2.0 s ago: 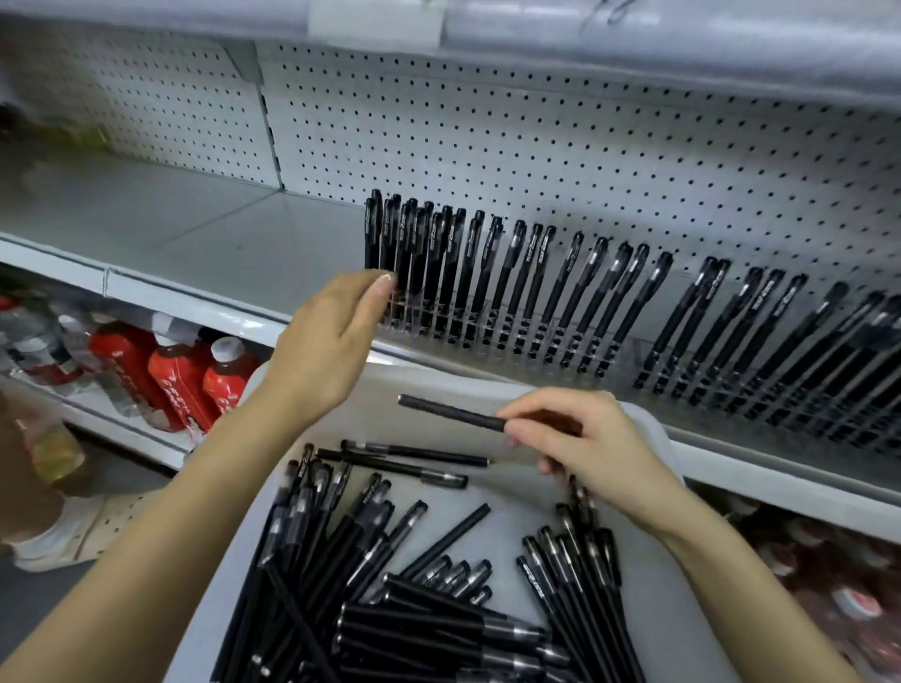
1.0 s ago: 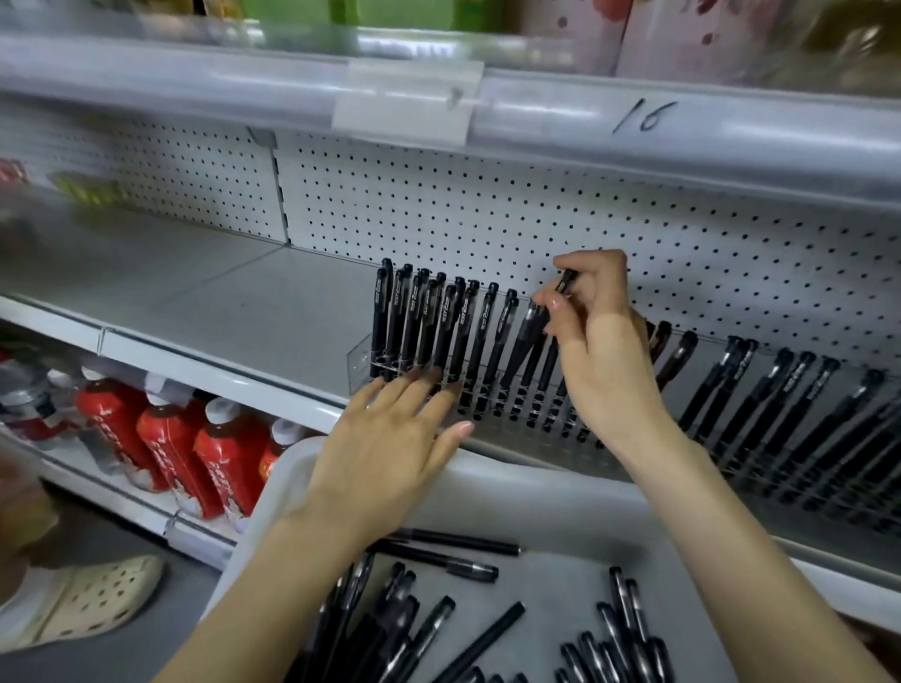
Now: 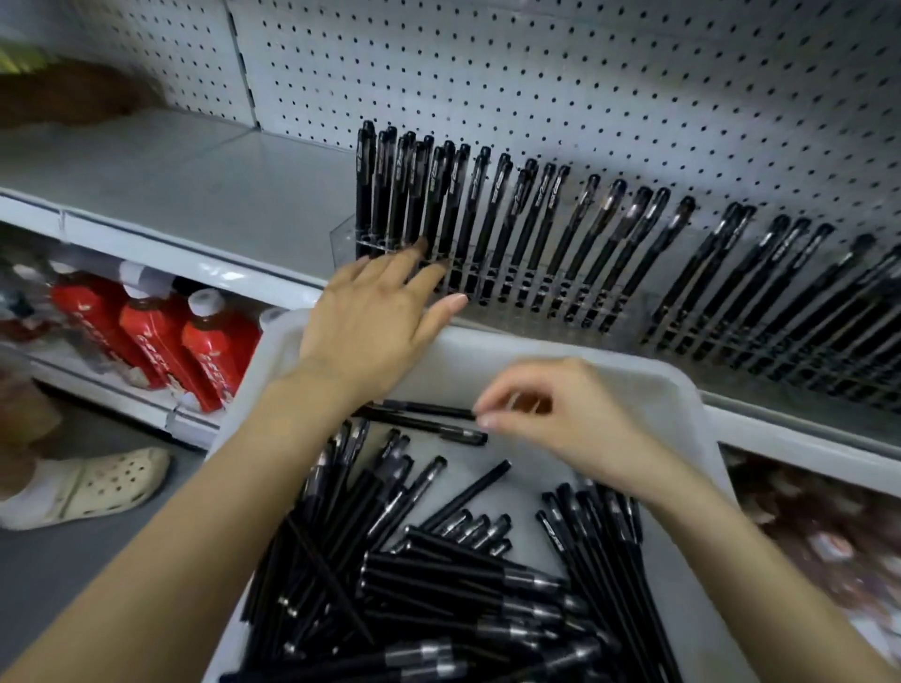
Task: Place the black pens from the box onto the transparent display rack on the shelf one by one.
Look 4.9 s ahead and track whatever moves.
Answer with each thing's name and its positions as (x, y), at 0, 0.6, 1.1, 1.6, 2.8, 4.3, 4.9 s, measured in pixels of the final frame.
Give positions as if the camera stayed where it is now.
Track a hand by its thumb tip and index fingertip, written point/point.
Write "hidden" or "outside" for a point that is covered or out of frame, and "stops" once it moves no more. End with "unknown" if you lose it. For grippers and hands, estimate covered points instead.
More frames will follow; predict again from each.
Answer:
black pen: (462, 500) (496, 479) (487, 479) (550, 320) (530, 227) (526, 238) (526, 238)
black pen: (422, 425) (422, 425) (422, 425) (422, 425) (422, 425) (439, 429) (626, 233)
right hand: (472, 420)/(470, 418) (538, 473)/(542, 462) (460, 489)/(459, 474) (548, 287)/(561, 210) (547, 175)/(561, 154) (475, 418)/(483, 408) (654, 164)/(687, 123)

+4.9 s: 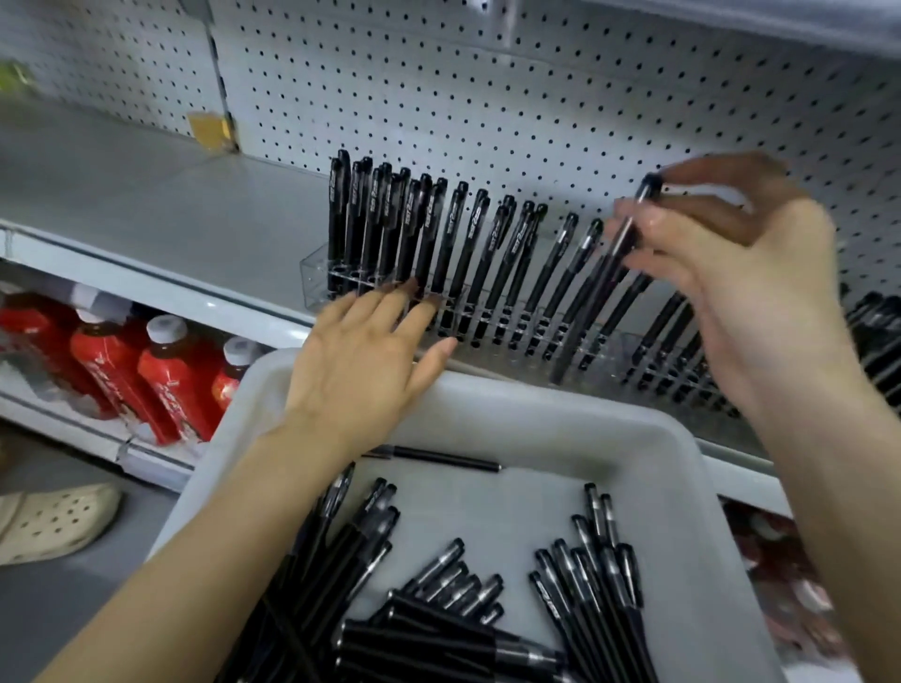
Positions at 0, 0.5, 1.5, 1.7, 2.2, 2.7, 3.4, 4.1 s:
black pen: (605, 279) (555, 240) (521, 287) stops
black pen: (434, 458) (434, 458) (434, 458) (434, 458) (431, 476) (467, 508) (533, 441) (567, 247)
right hand: (633, 210)/(665, 171) (569, 186)/(603, 157) (454, 440)/(442, 427) (466, 483)/(452, 461) (479, 486)/(488, 479) (452, 511)/(454, 497) (510, 451)/(514, 419) (571, 232)/(597, 154)

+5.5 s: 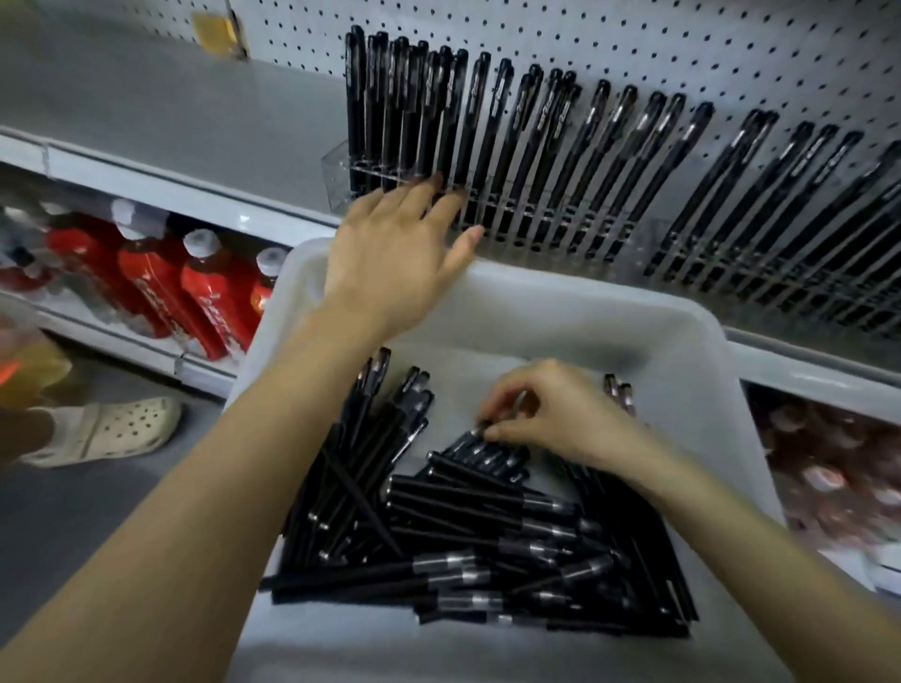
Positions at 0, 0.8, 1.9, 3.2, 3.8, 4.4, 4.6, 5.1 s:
black pen: (442, 460) (455, 433) (524, 347) (594, 161) (596, 159) (593, 168) stops
black pen: hidden hidden (466, 464) (466, 464) (466, 464) (466, 464) (466, 464) (445, 461)
right hand: (479, 438)/(477, 425) (501, 400)/(504, 382) (576, 290)/(568, 283) (603, 106)/(631, 68) (610, 98)/(626, 58) (557, 238)/(566, 216) (497, 434)/(496, 418) (477, 440)/(479, 432)

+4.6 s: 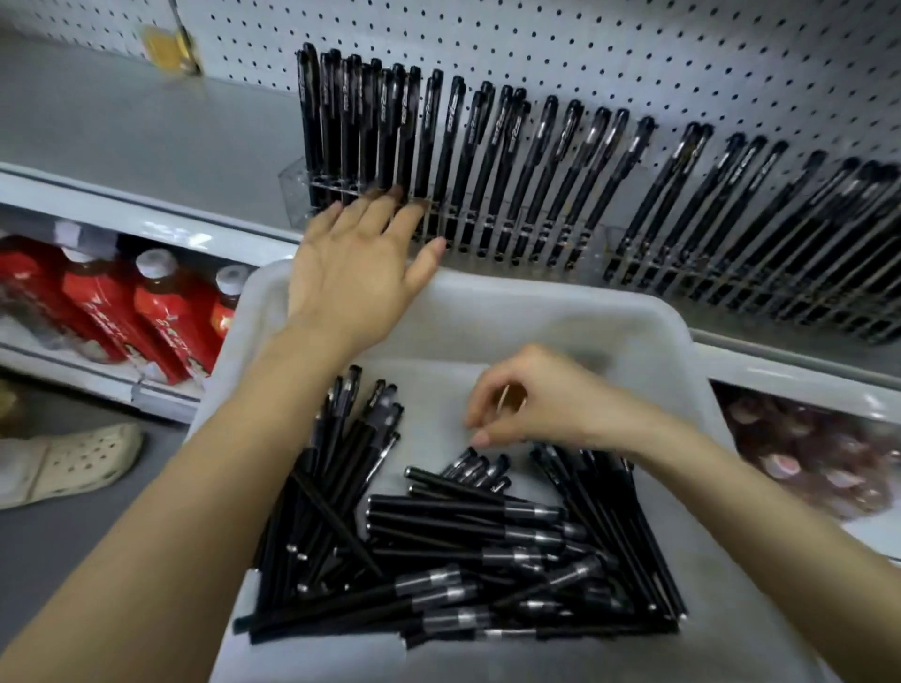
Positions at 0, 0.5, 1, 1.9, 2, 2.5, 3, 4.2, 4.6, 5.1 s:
black pen: (439, 480) (418, 476) (442, 449) (570, 250) (609, 170) (623, 140) (594, 152) (570, 186) stops
black pen: (479, 494) (479, 494) (479, 494) (479, 494) (479, 494) (479, 494) (479, 494) (479, 494) (488, 493) (521, 373)
left hand: (438, 235)/(411, 203) (441, 237)/(415, 205) (438, 238)/(412, 202) (436, 234)/(410, 207) (440, 234)/(413, 209) (449, 236)/(423, 216) (446, 237)/(424, 214) (449, 237)/(428, 203) (452, 238)/(429, 202) (447, 239)/(426, 212)
right hand: (469, 445)/(466, 429) (450, 452)/(451, 444) (484, 417)/(484, 390) (622, 198)/(605, 173) (673, 121)/(659, 106) (656, 70)/(705, 37) (610, 90)/(647, 58) (493, 470)/(490, 452) (445, 491)/(452, 484) (491, 338)/(486, 350)

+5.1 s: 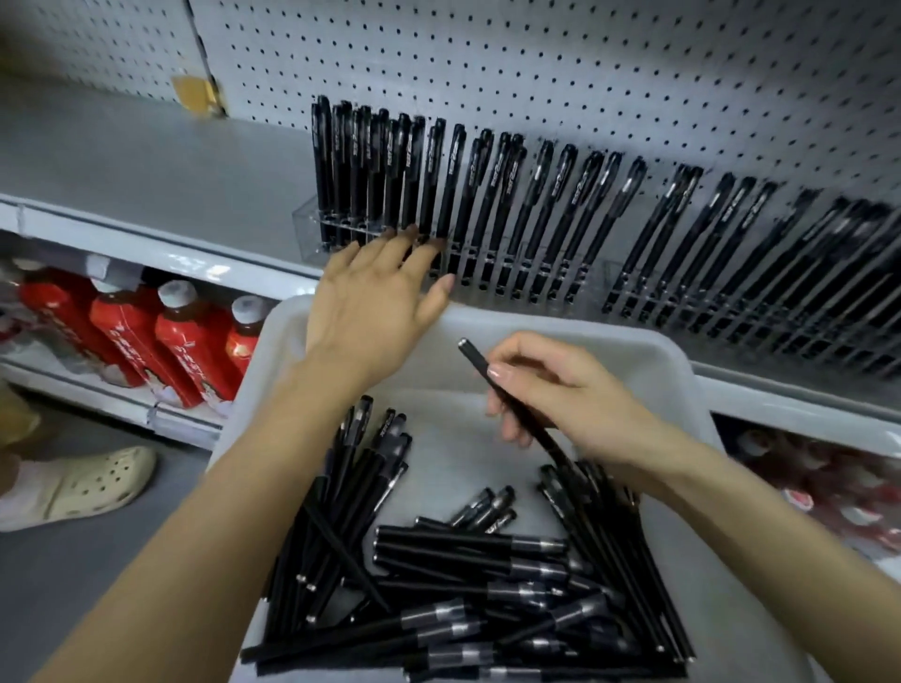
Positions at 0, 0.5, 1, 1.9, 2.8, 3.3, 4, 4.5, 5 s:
black pen: (518, 406) (542, 270) (603, 216) (638, 171) (619, 184) (599, 206) (579, 231) stops
black pen: (472, 539) (472, 539) (472, 539) (472, 539) (472, 539) (472, 539) (472, 539) (463, 549) (492, 427)
left hand: (447, 275)/(429, 248) (557, 231)/(510, 275) (546, 250)/(536, 280) (558, 263)/(532, 256) (539, 321)/(505, 274) (532, 326)/(501, 278) (547, 292)/(520, 214) (370, 417)/(314, 302) (464, 366)/(424, 306)
right hand: (488, 371)/(483, 383) (537, 288)/(536, 277) (676, 184)/(671, 161) (669, 119)/(706, 73) (645, 125)/(674, 93) (621, 151)/(642, 123) (583, 224)/(595, 199) (470, 547)/(484, 531) (510, 426)/(519, 439)

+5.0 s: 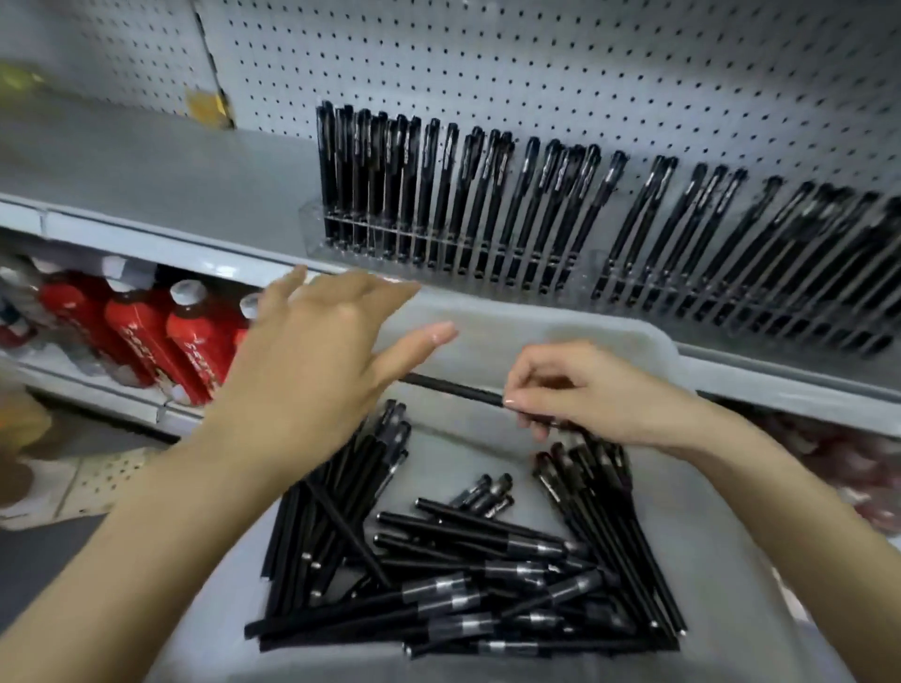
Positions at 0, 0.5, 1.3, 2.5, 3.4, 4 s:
black pen: (486, 397) (596, 210) (644, 166) (589, 228) stops
black pen: (498, 527) hidden hidden hidden (505, 529) (531, 497)
left hand: (455, 327)/(421, 285) (567, 266)/(580, 248) (563, 292)/(540, 270) (555, 311)/(522, 275) (405, 512)/(362, 421) (439, 483)/(408, 410)
right hand: (503, 398)/(511, 409) (635, 151)/(621, 145) (659, 130)/(709, 80) (606, 177)/(611, 159) (511, 561)/(522, 535) (519, 518)/(550, 513)

